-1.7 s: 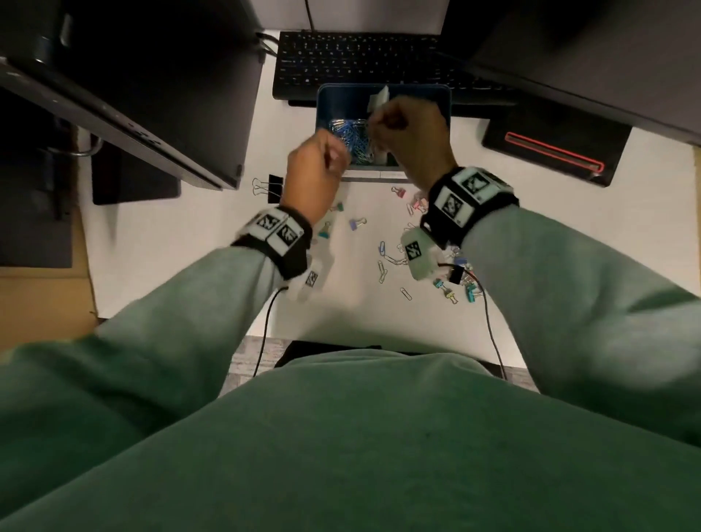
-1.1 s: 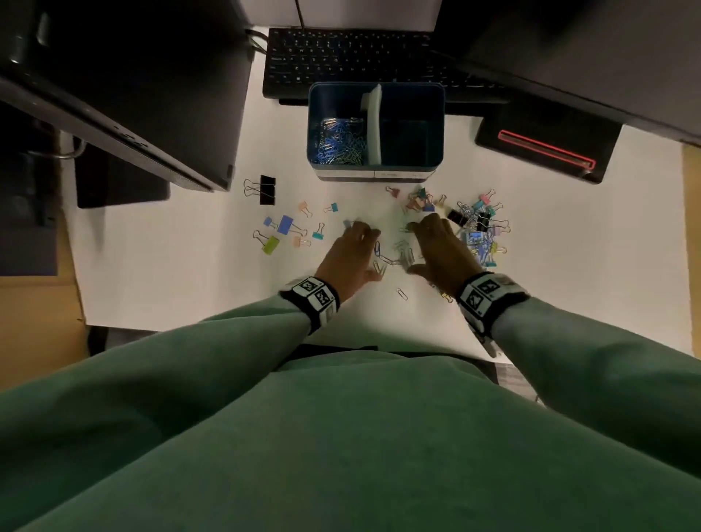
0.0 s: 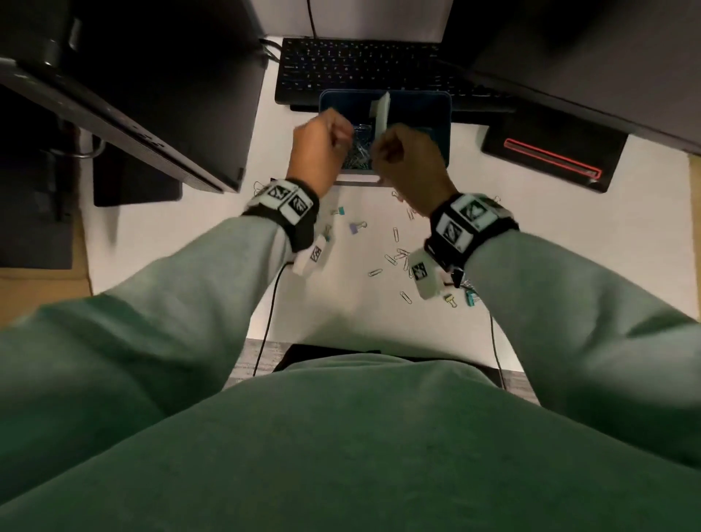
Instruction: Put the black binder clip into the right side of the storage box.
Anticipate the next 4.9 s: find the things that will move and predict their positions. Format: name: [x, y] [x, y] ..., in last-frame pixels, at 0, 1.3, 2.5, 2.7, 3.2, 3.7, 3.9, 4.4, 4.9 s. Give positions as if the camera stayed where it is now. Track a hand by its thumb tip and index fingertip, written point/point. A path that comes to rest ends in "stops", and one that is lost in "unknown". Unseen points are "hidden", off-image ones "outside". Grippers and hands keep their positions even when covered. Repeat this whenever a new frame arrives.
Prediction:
left hand: [337, 141]/[350, 137] [383, 236]/[395, 208] [379, 253]/[376, 252] [361, 178]/[365, 180] [370, 239]/[367, 233] [381, 270]/[383, 268] [374, 269]/[394, 252] [388, 271]/[394, 256] [372, 251]/[392, 244]
right hand: [377, 165]/[376, 157] [451, 263]/[439, 227] [408, 263]/[408, 259] [408, 248]/[406, 248] [397, 219]/[409, 216] [416, 273]/[414, 267] [417, 272]/[423, 262] [427, 278]/[425, 271] [428, 271]/[423, 264]

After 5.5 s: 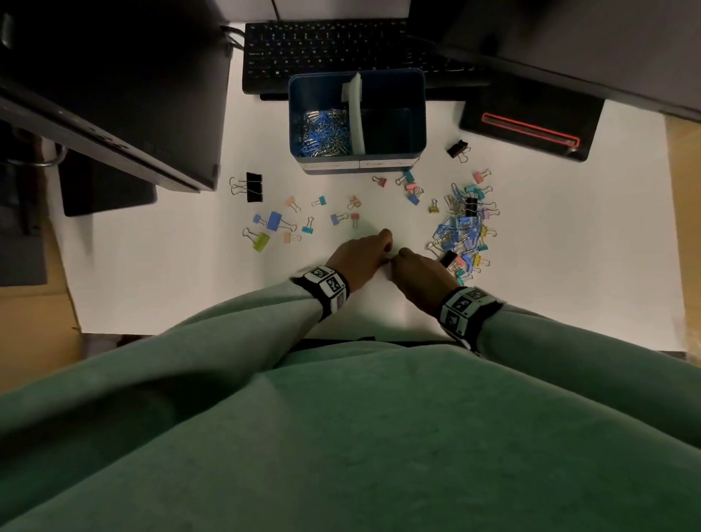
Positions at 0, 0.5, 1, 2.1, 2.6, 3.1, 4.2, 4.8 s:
black binder clip: [448, 259] [448, 259] [448, 259] [432, 261] hidden hidden [361, 235] [361, 235]
left hand: [390, 252]/[385, 248] [327, 148]/[326, 152] [302, 148]/[301, 114] [426, 266]/[430, 256] [450, 244]/[441, 223] [393, 249]/[401, 238] [327, 133]/[335, 128] [383, 213]/[380, 209]
right hand: [393, 274]/[397, 275] [366, 174]/[369, 177] [344, 113]/[339, 121] [491, 212]/[483, 200] [469, 240]/[470, 226] [464, 206]/[465, 191] [351, 106]/[346, 97] [426, 184]/[423, 180]

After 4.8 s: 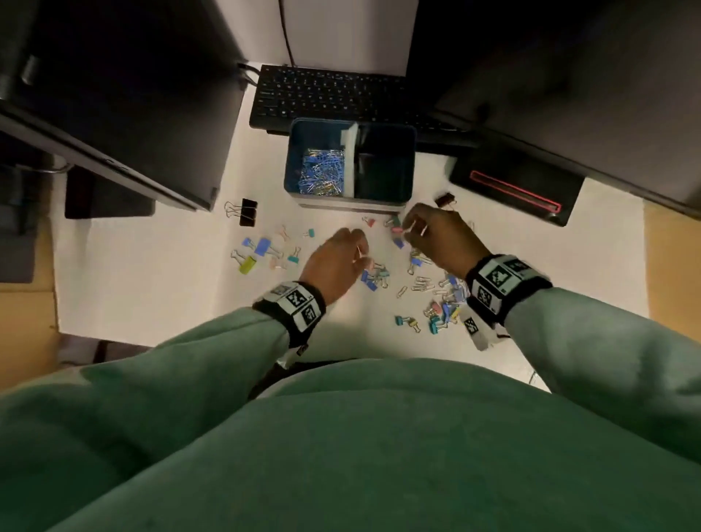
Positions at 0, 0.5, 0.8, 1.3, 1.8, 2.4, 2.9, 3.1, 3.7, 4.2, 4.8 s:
left hand: [364, 254]/[362, 250] [362, 261]/[369, 241] [379, 288]/[367, 268] [370, 284]/[375, 262] [409, 269]/[419, 250] [385, 258]/[381, 246] [395, 255]/[390, 238] [391, 252]/[386, 246] [352, 212]/[351, 216] [292, 165]/[298, 158] [330, 279]/[328, 272]
right hand: [406, 232]/[404, 229] [425, 285]/[423, 274] [419, 279]/[416, 270] [449, 261]/[439, 251] [427, 260]/[433, 250] [440, 251]/[435, 251] [427, 243]/[425, 247] [412, 242]/[418, 237] [420, 241]/[425, 241] [317, 162]/[317, 169] [380, 240]/[379, 240]

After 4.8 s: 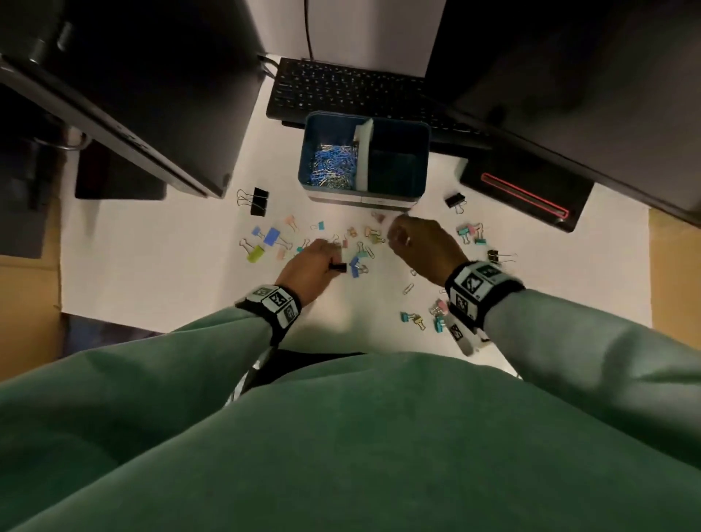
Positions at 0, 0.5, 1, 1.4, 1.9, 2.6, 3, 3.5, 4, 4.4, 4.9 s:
black binder clip: [338, 267] [328, 255] [317, 244] stops
left hand: [339, 272]/[337, 265] [337, 261]/[340, 248] [357, 271]/[355, 264] [335, 254]/[339, 245] [338, 259]/[339, 255] [318, 240]/[327, 239] [394, 248]/[393, 250] [391, 236]/[388, 236] [333, 181]/[339, 147] [415, 330]/[429, 317] [429, 311]/[439, 303]
right hand: [392, 234]/[390, 234] [408, 237]/[415, 235] [395, 243]/[389, 245] [373, 247]/[376, 238] [423, 256]/[418, 242] [410, 284]/[416, 286] [435, 251]/[421, 249] [424, 206]/[415, 207] [380, 169]/[367, 166] [466, 317]/[460, 291] [472, 307]/[471, 301]

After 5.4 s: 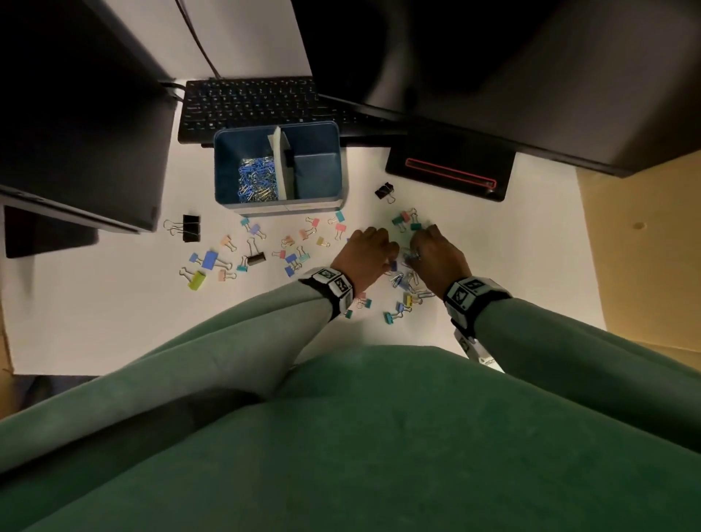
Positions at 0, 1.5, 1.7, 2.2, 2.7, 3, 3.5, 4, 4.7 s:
left hand: [391, 263]/[391, 256] [357, 273]/[357, 269] [365, 276]/[361, 270] [256, 201]/[265, 201] [219, 176]/[229, 170] [347, 262]/[342, 261] [357, 292]/[358, 280] [359, 280]/[370, 275] [401, 277]/[391, 265]
right hand: [408, 261]/[414, 243] [403, 263]/[406, 265] [397, 251]/[402, 254] [269, 180]/[270, 180] [254, 175]/[250, 166] [359, 218]/[353, 213] [409, 285]/[423, 276] [408, 274]/[421, 274] [411, 280]/[422, 259]

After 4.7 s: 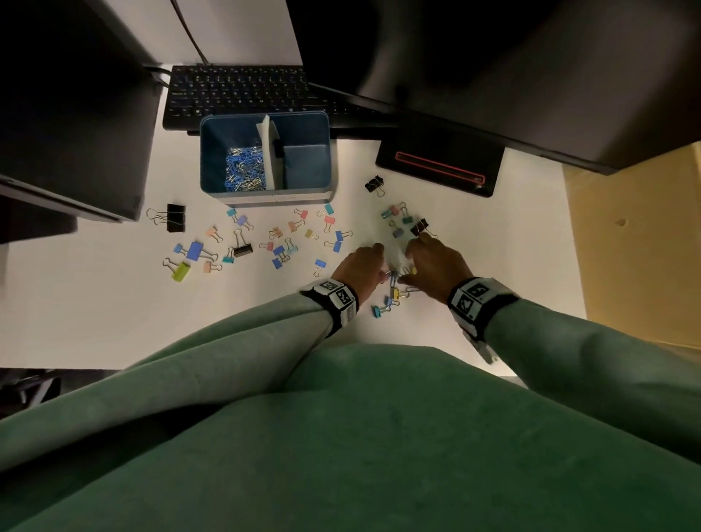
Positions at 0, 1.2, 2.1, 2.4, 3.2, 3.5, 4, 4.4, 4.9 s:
black binder clip: [419, 227] [419, 227] [419, 227] [419, 227] [419, 227] [419, 227] [395, 227] [374, 228] [287, 168]
left hand: [390, 271]/[379, 259] [392, 277]/[397, 260] [258, 173]/[261, 176] [230, 167]/[230, 147] [363, 309]/[363, 287] [340, 277]/[340, 261] [342, 249]/[343, 226] [323, 250]/[327, 249] [310, 278]/[300, 227]
right hand: [399, 274]/[410, 253] [411, 292]/[410, 281] [298, 178]/[295, 178] [241, 167]/[242, 160] [405, 274]/[418, 253] [380, 287]/[386, 270] [372, 255]/[381, 209] [369, 242]/[363, 230] [321, 194]/[325, 169]

